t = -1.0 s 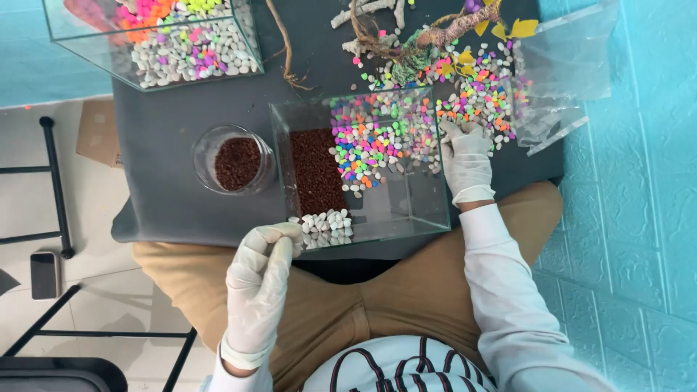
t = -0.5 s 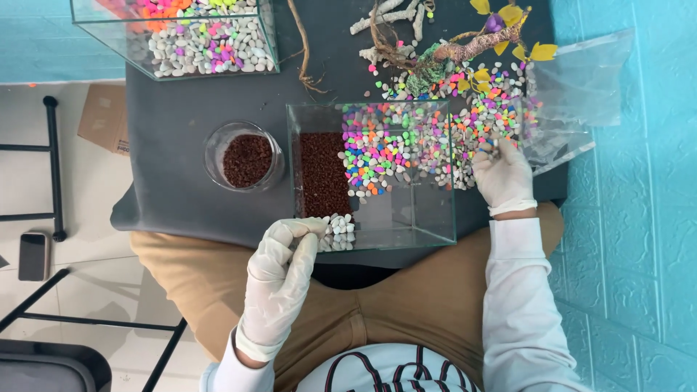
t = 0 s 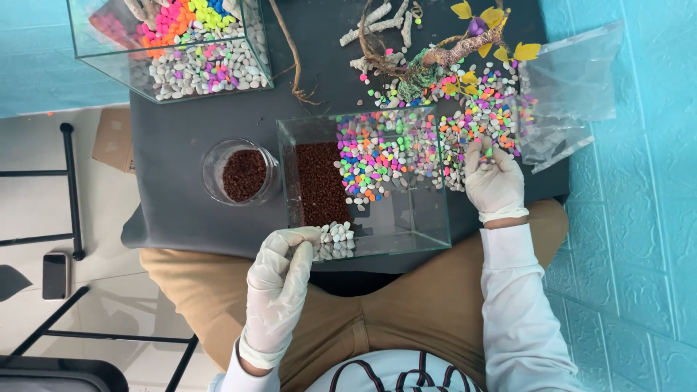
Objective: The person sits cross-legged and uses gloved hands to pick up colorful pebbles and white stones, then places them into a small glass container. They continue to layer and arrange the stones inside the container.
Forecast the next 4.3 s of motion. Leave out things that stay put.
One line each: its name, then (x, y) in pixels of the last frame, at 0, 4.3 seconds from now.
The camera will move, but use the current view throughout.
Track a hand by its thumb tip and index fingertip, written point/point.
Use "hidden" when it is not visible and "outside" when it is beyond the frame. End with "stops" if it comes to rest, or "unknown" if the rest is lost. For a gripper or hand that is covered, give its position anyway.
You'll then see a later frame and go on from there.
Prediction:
handful of colorful pebbles: (487, 156) (402, 155)
right hand: (494, 150)/(486, 139) (409, 137)/(386, 136)

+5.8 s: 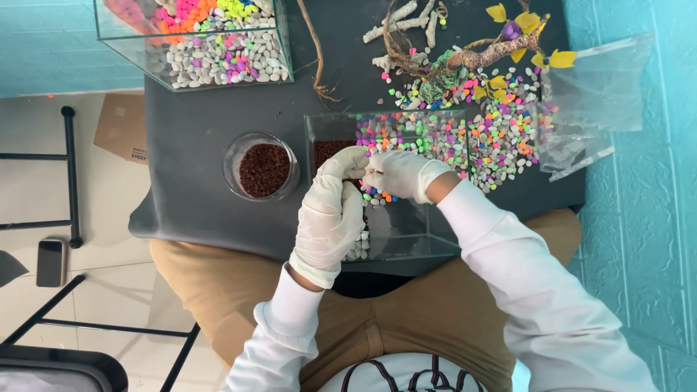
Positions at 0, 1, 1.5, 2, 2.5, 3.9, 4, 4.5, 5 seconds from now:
left hand: (346, 187)/(369, 154) (346, 200)/(368, 164) (350, 199)/(370, 162) (347, 200)/(372, 167) (352, 198)/(374, 165) (402, 186)/(401, 186) (401, 188)/(400, 189) (393, 153)/(394, 155) (402, 149)/(398, 153)
right hand: (365, 178)/(370, 179) (404, 185)/(409, 172) (388, 168)/(396, 176) (385, 178)/(396, 179) (382, 168)/(385, 170) (464, 136)/(440, 118) (466, 137)/(441, 119) (504, 134)/(476, 110) (500, 137)/(470, 112)

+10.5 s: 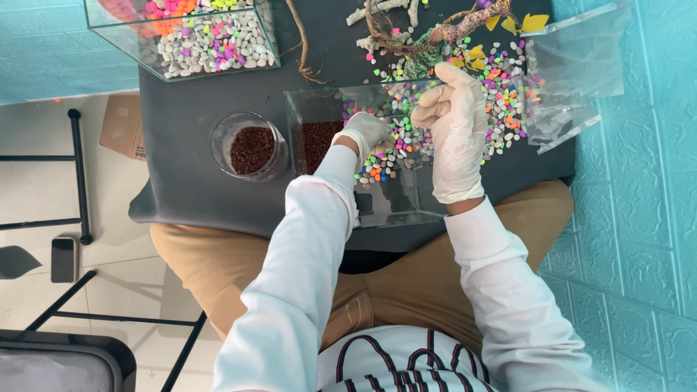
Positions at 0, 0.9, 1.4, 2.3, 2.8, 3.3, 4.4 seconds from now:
left hand: (369, 142)/(382, 142) (386, 126)/(390, 144) (379, 111)/(383, 126) (397, 136)/(398, 137) (389, 134)/(382, 137) (390, 133)/(401, 128) (411, 141)/(396, 151)

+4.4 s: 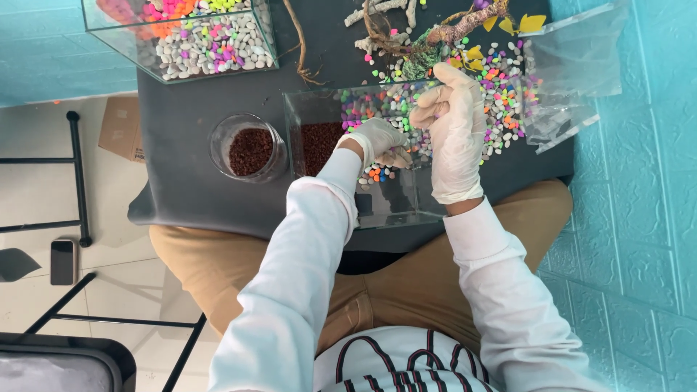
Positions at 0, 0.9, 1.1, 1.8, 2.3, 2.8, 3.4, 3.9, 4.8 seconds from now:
left hand: (408, 141)/(393, 151) (400, 164)/(406, 160) (397, 160)/(395, 164) (401, 159)/(406, 156) (402, 161)/(398, 159) (404, 155)/(404, 153) (293, 185)/(286, 156) (304, 209)/(279, 173) (308, 206)/(284, 171)
right hand: (462, 87)/(437, 68) (465, 85)/(438, 64) (460, 86)/(437, 64) (465, 73)/(444, 55) (475, 88)/(443, 67) (477, 85)/(444, 62) (374, 138)/(375, 138) (406, 192)/(410, 191) (483, 152)/(479, 135)

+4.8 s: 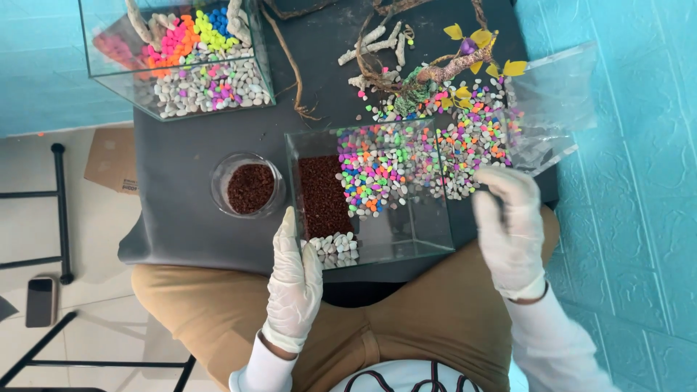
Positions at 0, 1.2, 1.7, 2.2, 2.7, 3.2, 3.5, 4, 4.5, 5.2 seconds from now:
small white stone: hidden hidden hidden hidden hidden (476, 137) hidden hidden hidden (368, 249)
right hand: (478, 194)/(474, 179) (449, 166)/(449, 143) (457, 154)/(454, 147) (484, 157)/(478, 144) (473, 172)/(471, 160) (482, 147)/(475, 138) (365, 213)/(361, 220) (393, 246)/(391, 242) (383, 244)/(385, 240) (377, 235)/(357, 220)

